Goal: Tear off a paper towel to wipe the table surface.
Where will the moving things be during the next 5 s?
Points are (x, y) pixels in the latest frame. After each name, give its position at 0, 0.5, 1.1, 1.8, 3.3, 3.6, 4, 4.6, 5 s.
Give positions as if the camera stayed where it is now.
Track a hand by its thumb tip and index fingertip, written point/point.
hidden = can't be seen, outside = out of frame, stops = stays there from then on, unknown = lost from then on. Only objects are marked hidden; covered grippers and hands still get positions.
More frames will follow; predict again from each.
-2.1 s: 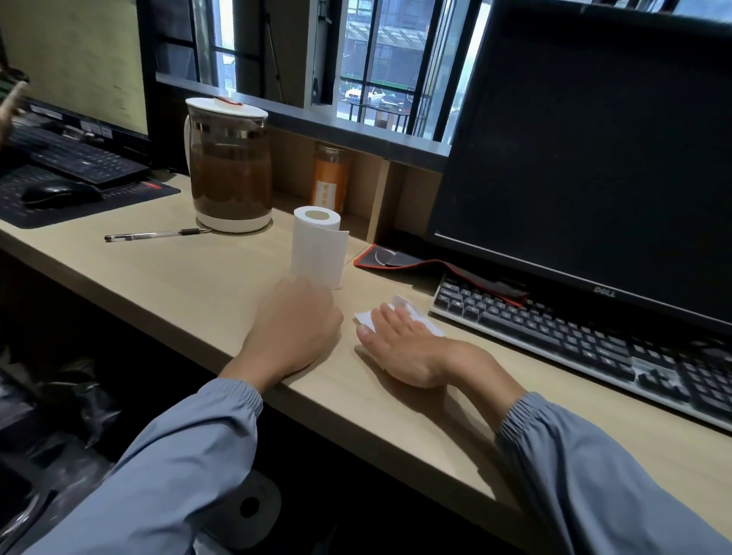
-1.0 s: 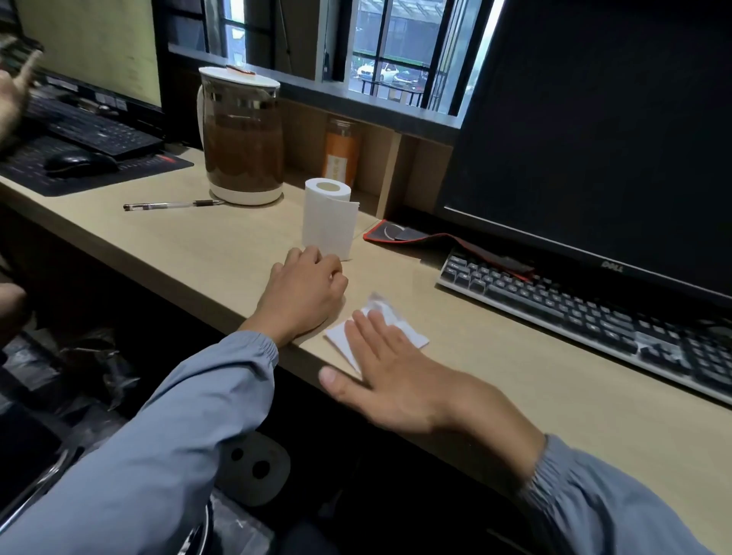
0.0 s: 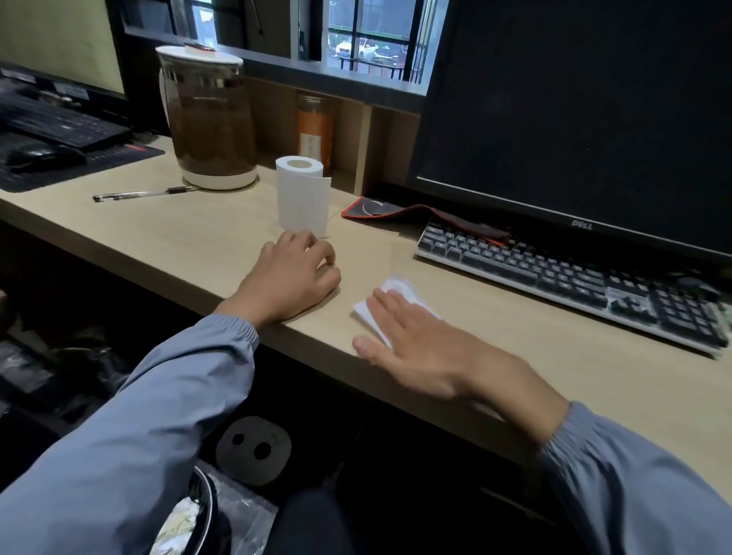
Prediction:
white paper towel sheet: (389, 304) (405, 263) (422, 335) (482, 382) (471, 286) (480, 290) (469, 343) (530, 401) (532, 378)
left hand: (334, 268)/(329, 259) (333, 267)/(334, 262) (335, 266)/(332, 262) (342, 265)/(337, 261) (427, 295)/(424, 291) (429, 296)/(425, 289) (431, 298)/(424, 289) (433, 301)/(425, 293) (485, 312)/(473, 306)
right hand: (358, 343)/(370, 294) (410, 275)/(405, 252) (409, 372)/(378, 335) (496, 434)/(455, 373) (490, 301)/(469, 278) (503, 301)/(474, 282) (493, 391)/(456, 350) (579, 478)/(528, 420) (562, 415)/(511, 374)

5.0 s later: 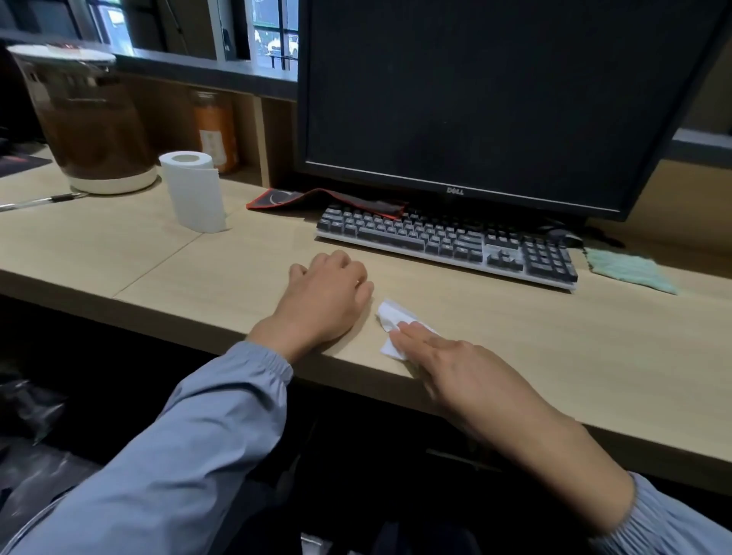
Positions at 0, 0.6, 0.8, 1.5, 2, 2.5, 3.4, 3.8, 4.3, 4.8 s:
white paper towel sheet: (398, 326) (397, 264) (431, 270) (425, 347) (422, 368) (471, 370) (461, 276) (499, 285) (514, 361) (543, 399)
left hand: (368, 277)/(364, 274) (366, 281)/(369, 278) (367, 283)/(368, 279) (372, 287)/(368, 280) (374, 289)/(367, 282) (375, 289)/(368, 286) (442, 306)/(436, 298) stops
right hand: (419, 352)/(385, 327) (420, 266)/(399, 255) (456, 272)/(428, 263) (468, 403)/(416, 359) (449, 412)/(418, 370) (492, 408)/(466, 379) (485, 278)/(461, 275) (525, 287)/(497, 282) (547, 413)/(492, 368) (565, 439)/(546, 407)

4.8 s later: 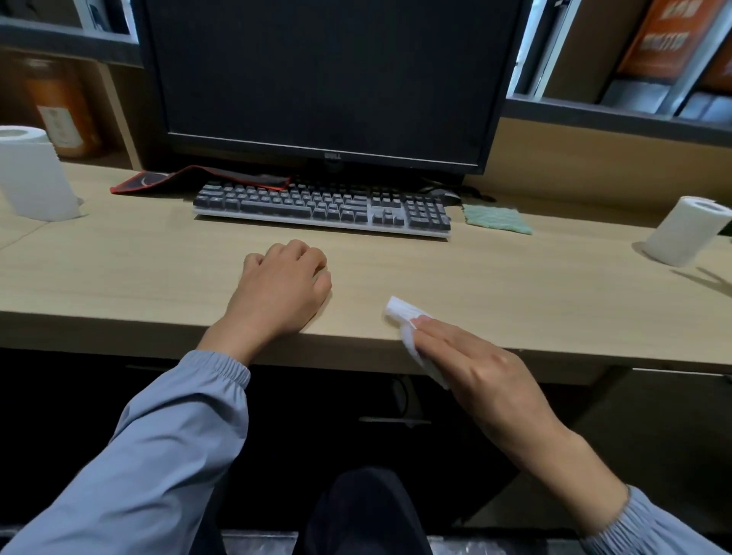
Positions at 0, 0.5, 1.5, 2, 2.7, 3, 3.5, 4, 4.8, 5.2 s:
white paper towel sheet: (412, 330) (424, 303) (429, 244) (457, 319) (470, 286) (458, 239) (449, 210) (453, 224) (487, 318) (527, 331)
left hand: (324, 266)/(322, 263) (369, 262)/(369, 251) (383, 271)/(381, 267) (384, 271)/(380, 266) (441, 277)/(433, 267) (442, 279)/(432, 269) (443, 278)/(431, 268) (442, 279)/(430, 269) stops
right hand: (432, 359)/(414, 336) (422, 313)/(409, 303) (444, 249)/(423, 241) (494, 371)/(448, 321) (478, 300)/(457, 280) (469, 240)/(457, 241) (455, 213)/(445, 217) (463, 224)/(448, 225) (511, 371)/(478, 321) (563, 373)/(531, 334)

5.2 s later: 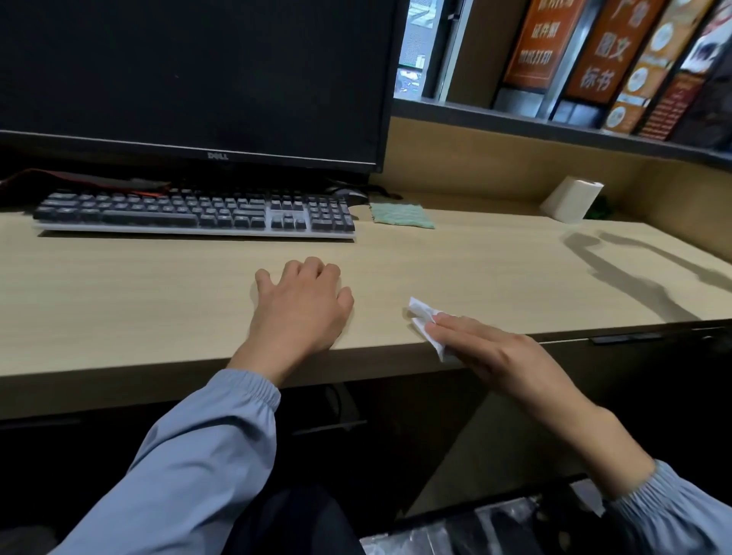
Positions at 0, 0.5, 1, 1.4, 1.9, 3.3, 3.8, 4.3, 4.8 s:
white paper towel sheet: (429, 324) (391, 326) (401, 294) (377, 231) (411, 227) (474, 323) (433, 258) (423, 232) (437, 239)
right hand: (464, 359)/(431, 326) (410, 351)/(386, 326) (427, 322)/(399, 299) (394, 238)/(374, 236) (435, 235)/(412, 233) (514, 366)/(464, 321) (453, 264)/(429, 254) (444, 231)/(421, 228) (450, 240)/(430, 240)

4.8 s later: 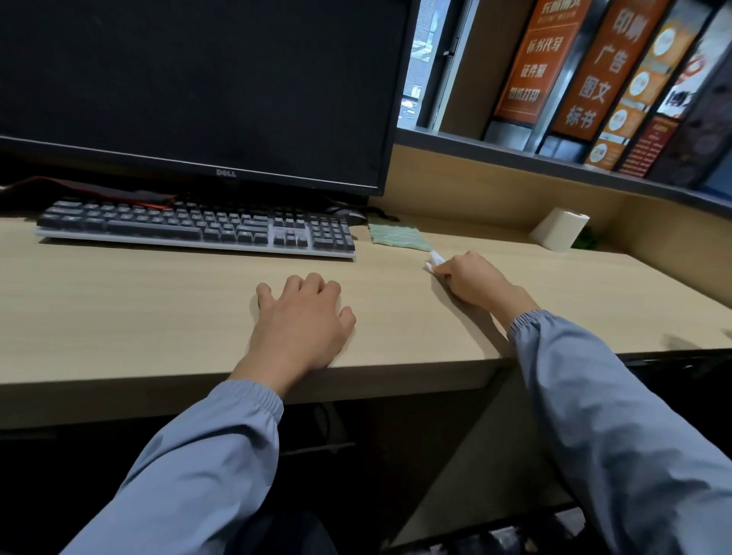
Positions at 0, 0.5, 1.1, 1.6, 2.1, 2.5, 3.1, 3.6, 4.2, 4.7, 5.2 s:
white paper towel sheet: (435, 262) (488, 343) (492, 356) (457, 354) (322, 364) (177, 371) outside outside outside outside outside
left hand: (344, 302)/(334, 294) (342, 303)/(333, 301) (343, 303)/(333, 301) (342, 304)/(333, 302) (234, 300)/(237, 300) (93, 329)/(97, 331) outside outside outside outside outside
right hand: (447, 264)/(428, 263) (502, 368)/(475, 347) (508, 381)/(493, 350) (477, 384)/(455, 352) (335, 385)/(318, 364) (178, 387)/(168, 368) outside outside outside outside outside

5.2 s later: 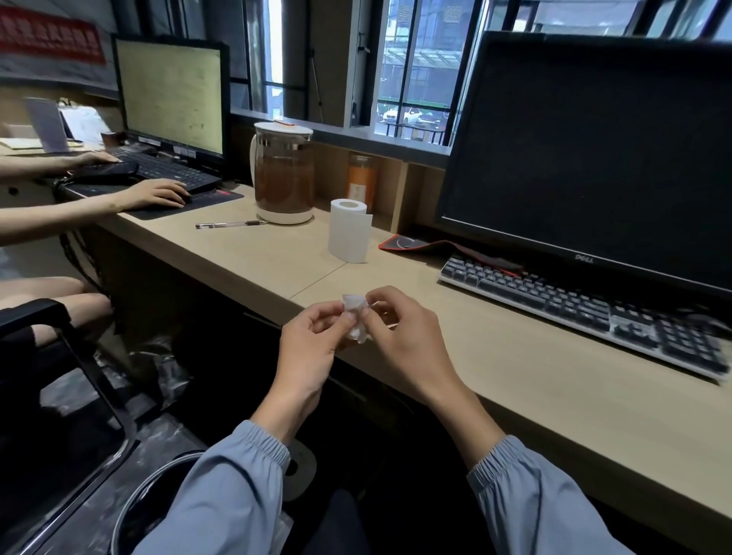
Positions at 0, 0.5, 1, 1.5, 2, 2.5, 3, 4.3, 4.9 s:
white paper towel sheet: (356, 316) (377, 317) (336, 325) (285, 302) (379, 345) (593, 444) outside (310, 295) (404, 314)
left hand: (353, 315)/(349, 307) (373, 322)/(378, 308) (328, 331)/(326, 312) (268, 319)/(272, 306) (329, 329)/(335, 319) (515, 420)/(514, 412) (591, 447)/(583, 448) (319, 320)/(319, 318) (379, 319)/(378, 318)
right hand: (363, 308)/(364, 308) (378, 312)/(387, 310) (343, 329)/(350, 324) (296, 309)/(302, 315) (380, 342)/(388, 353) (603, 453)/(599, 437) outside (322, 294)/(315, 297) (410, 314)/(405, 313)

